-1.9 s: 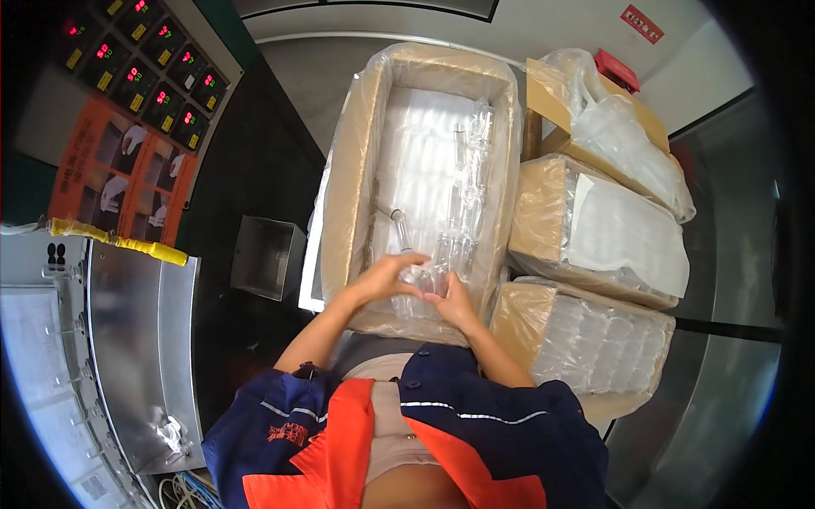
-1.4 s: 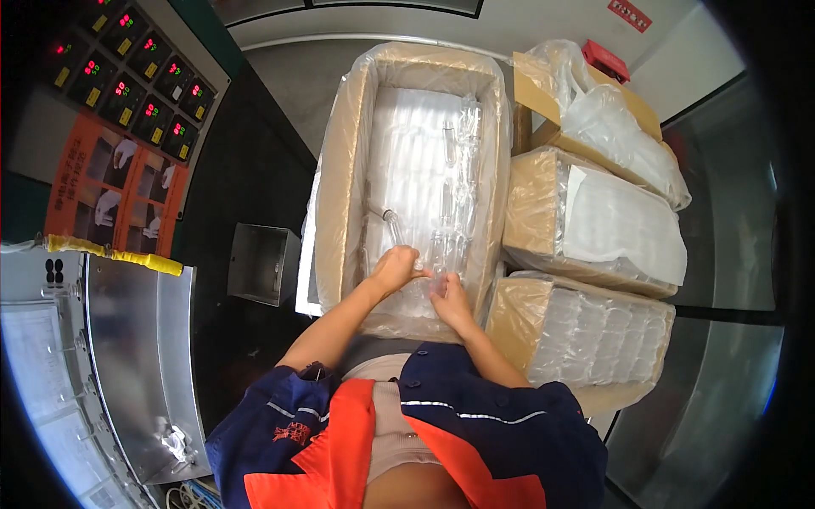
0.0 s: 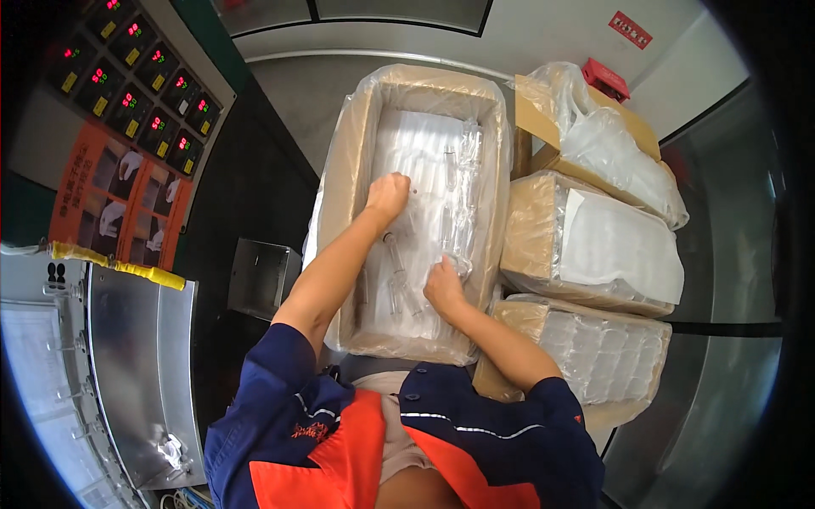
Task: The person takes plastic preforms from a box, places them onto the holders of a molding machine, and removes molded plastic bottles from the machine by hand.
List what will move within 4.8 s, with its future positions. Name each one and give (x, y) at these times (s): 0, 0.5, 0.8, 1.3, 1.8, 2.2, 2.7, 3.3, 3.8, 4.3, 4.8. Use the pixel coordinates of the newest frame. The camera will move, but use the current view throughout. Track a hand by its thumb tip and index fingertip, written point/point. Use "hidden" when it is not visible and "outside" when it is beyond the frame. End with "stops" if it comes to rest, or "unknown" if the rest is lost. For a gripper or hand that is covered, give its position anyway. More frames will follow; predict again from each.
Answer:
bunch of clear plastic wrappers: (404, 190) (430, 255) (423, 247) (420, 182) (442, 239) (436, 215) (424, 180) (380, 301) (417, 292) (428, 271) (434, 280)
clear plastic preform: hidden hidden hidden hidden hidden hidden hidden (455, 286) (439, 301) (447, 300) hidden
left hand: (400, 186)/(402, 186) (430, 263)/(435, 246) (424, 256)/(425, 249) (421, 197)/(423, 191) (443, 256)/(447, 250) (444, 230)/(445, 219) (427, 191)/(430, 180) (396, 308)/(393, 304) (425, 300)/(429, 283) (444, 284)/(432, 273) (441, 284)/(435, 273)
right hand: (437, 289)/(437, 286) (431, 273)/(443, 272) (432, 280)/(438, 274) (429, 277)/(438, 266) (444, 299)/(443, 286) (439, 312)/(443, 309) (440, 315)/(444, 306) (445, 322)/(448, 317) (428, 317)/(426, 304) (435, 313)/(446, 299) (445, 275)/(453, 271)

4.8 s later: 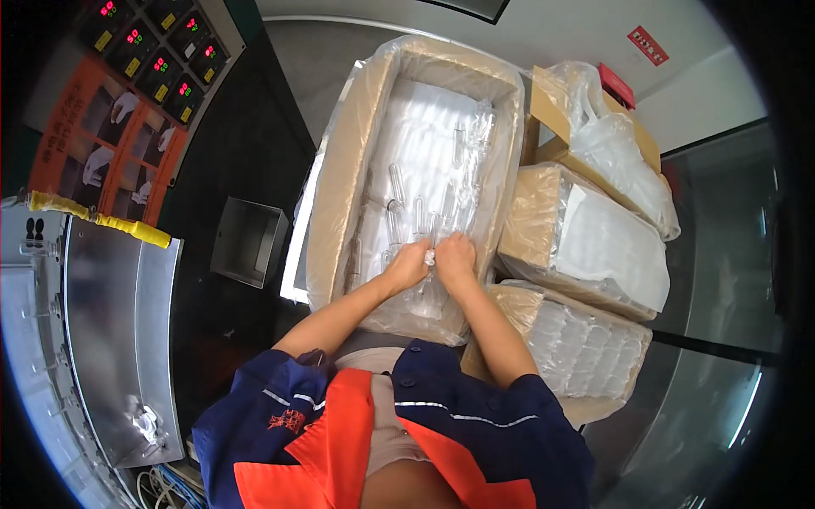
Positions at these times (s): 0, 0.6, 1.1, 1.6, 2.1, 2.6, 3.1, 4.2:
bunch of clear plastic wrappers: (429, 257) (428, 246) (445, 251) (440, 242) (429, 233) (426, 158) (431, 100) (430, 93)
clear plastic preform: (450, 234) (453, 255) hidden hidden hidden hidden hidden hidden
left hand: (435, 262)/(430, 251) (445, 260)/(447, 242) (448, 255)/(450, 247) (449, 252)/(445, 249) (438, 232)/(434, 222) (426, 165)/(427, 151) (414, 107)/(426, 97) (418, 99)/(416, 90)
right hand: (439, 254)/(448, 250) (454, 277)/(459, 264) (460, 214)/(465, 197) (456, 216)/(463, 205) (455, 241)/(464, 240) (445, 194)/(450, 177) (464, 170)/(472, 165) (467, 159)/(472, 159)

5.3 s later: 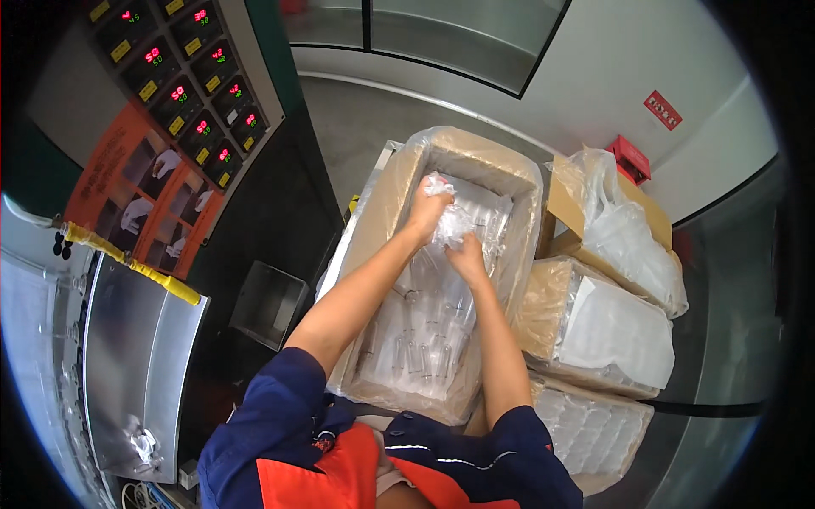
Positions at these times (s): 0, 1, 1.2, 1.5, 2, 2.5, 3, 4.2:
plastic-lined cardboard box of preforms: (436, 275) (418, 281) (430, 287) (416, 284) (401, 311) (359, 256) stops
bunch of clear plastic wrappers: (439, 190) (329, 322) (354, 335) hidden hidden hidden hidden hidden
clear square plastic bottle: hidden hidden hidden hidden hidden (60, 406) (62, 401) outside
clear square plastic bottle: hidden hidden hidden hidden hidden (61, 354) (57, 355) outside
left hand: (450, 198)/(450, 190) (337, 331)/(337, 314) (356, 341)/(351, 336) (352, 310)/(349, 315) (334, 325)/(340, 329) (94, 429)/(92, 439) (81, 395)/(69, 416) outside
right hand: (439, 246)/(454, 223) (341, 326)/(335, 307) (352, 345)/(357, 333) (347, 349)/(355, 337) (354, 339)/(356, 330) (102, 359)/(94, 344) (80, 359)/(61, 330) outside

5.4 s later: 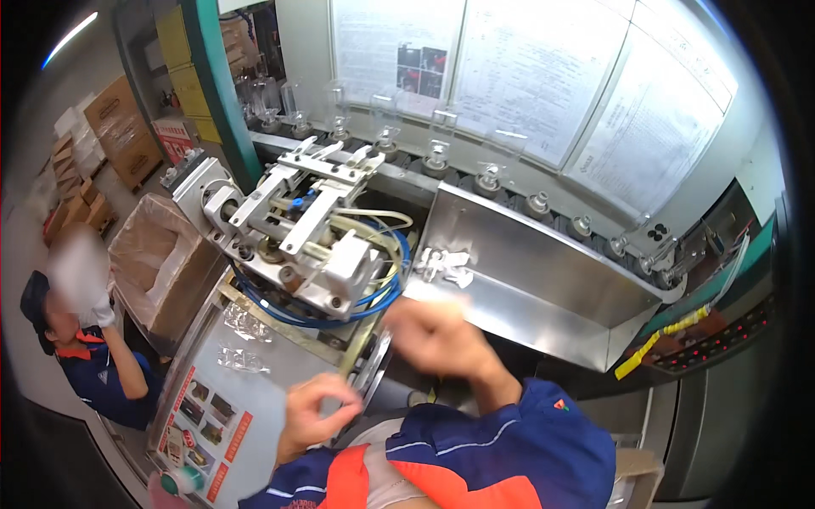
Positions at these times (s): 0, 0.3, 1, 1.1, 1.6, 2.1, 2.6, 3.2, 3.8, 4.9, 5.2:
clear plastic preform: hidden hidden hidden hidden hidden hidden hidden (563, 501) (585, 491) (548, 357) (525, 197)
clear plastic preform: hidden hidden hidden hidden hidden hidden hidden outside outside (599, 391) (633, 262)
clear square plastic bottle: (441, 134) (441, 134) (462, 112) (490, 148) (230, 412) (242, 375) (245, 364) hidden hidden hidden hidden
clear square plastic bottle: (499, 155) (499, 155) (547, 152) (559, 172) (275, 421) (251, 356) (278, 374) hidden hidden hidden hidden
left hand: (348, 396)/(339, 392) (450, 188)/(433, 169) (481, 159)/(435, 136) (498, 206)/(433, 168) (232, 419)/(221, 418) (236, 381)/(234, 373) (256, 393)/(251, 388) (535, 486)/(538, 485) (562, 501)/(563, 500) (525, 365)/(528, 366) (537, 223)/(515, 204)
right hand: (409, 333)/(404, 325) (500, 188)/(531, 166) (516, 165)/(553, 156) (530, 172)/(569, 161) (289, 412)/(276, 401) (267, 368)/(265, 366) (328, 416)/(327, 413) outside outside (583, 397)/(585, 391) (606, 264)/(628, 251)

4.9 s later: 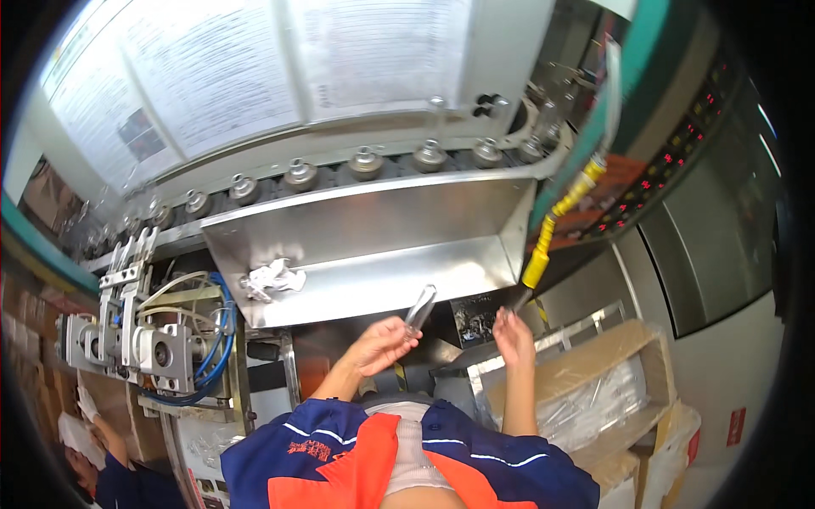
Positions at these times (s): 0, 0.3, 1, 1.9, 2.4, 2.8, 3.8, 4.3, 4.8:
clear plastic preform: (420, 309) (259, 189) (367, 127) hidden hidden hidden (429, 125) stops
clear plastic preform: (520, 303) (434, 168) (493, 123) stops
clear plastic preform: hidden hidden hidden (537, 433) (523, 425) (536, 370) (262, 240) (293, 135) (292, 144)
clear plastic preform: hidden hidden hidden (534, 456) (536, 455) (583, 436) (477, 283) (376, 123) (363, 132)
left hand: (400, 330)/(408, 328) (293, 200)/(262, 197) (376, 150)/(342, 132) (519, 432)/(521, 426) (507, 436)/(515, 417) (532, 379)/(532, 374) (296, 249)/(269, 257) (307, 159)/(279, 152) (193, 217)/(171, 224)
right hand: (508, 315)/(507, 307) (407, 187)/(429, 154) (444, 165)/(469, 139) (523, 470)/(529, 469) (518, 462)/(530, 465) (561, 442)/(573, 445) (460, 300)/(474, 270) (368, 149)/(382, 120) (265, 196)/(267, 161)

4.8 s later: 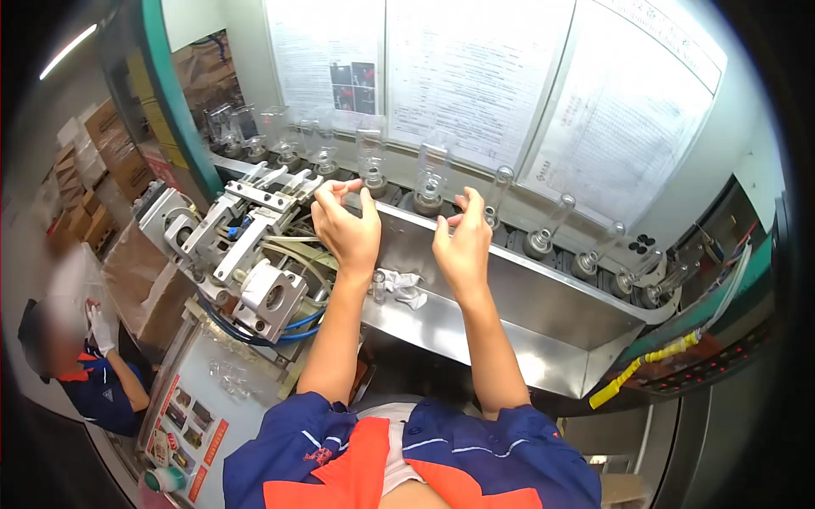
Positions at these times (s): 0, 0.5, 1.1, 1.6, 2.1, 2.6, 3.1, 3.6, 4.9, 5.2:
clear square plastic bottle: (371, 153) (367, 153) (320, 152) (125, 388) (184, 411) (196, 392) (159, 378) hidden hidden hidden
clear square plastic bottle: (433, 168) (432, 164) (451, 219) (218, 361) (190, 404) (206, 375) (149, 367) hidden hidden hidden
clear square plastic bottle: (283, 135) (283, 135) (283, 135) (283, 135) (283, 135) (283, 135) (283, 135) (282, 141) (137, 387) (192, 442)
clear square plastic bottle: (321, 143) (321, 143) (321, 143) (321, 143) (321, 143) (321, 143) (321, 143) (323, 150) (163, 402) (211, 416)
left hand: (368, 195)/(347, 187) (374, 180)/(339, 160) (379, 186)/(308, 183) (158, 406)/(137, 417) (187, 418)/(181, 413) (192, 392)/(195, 385) (159, 287)/(154, 283) (279, 168)/(257, 142) (150, 410)/(128, 398) (192, 446)/(186, 442)
right hand: (448, 222)/(467, 194) (429, 195)/(451, 165) (438, 235)/(472, 207) (245, 363)/(236, 345) (201, 399)/(197, 395) (206, 390)/(205, 386) (230, 323)/(224, 314) (335, 178)/(347, 152) (207, 398)/(181, 370) (227, 418)/(218, 412)

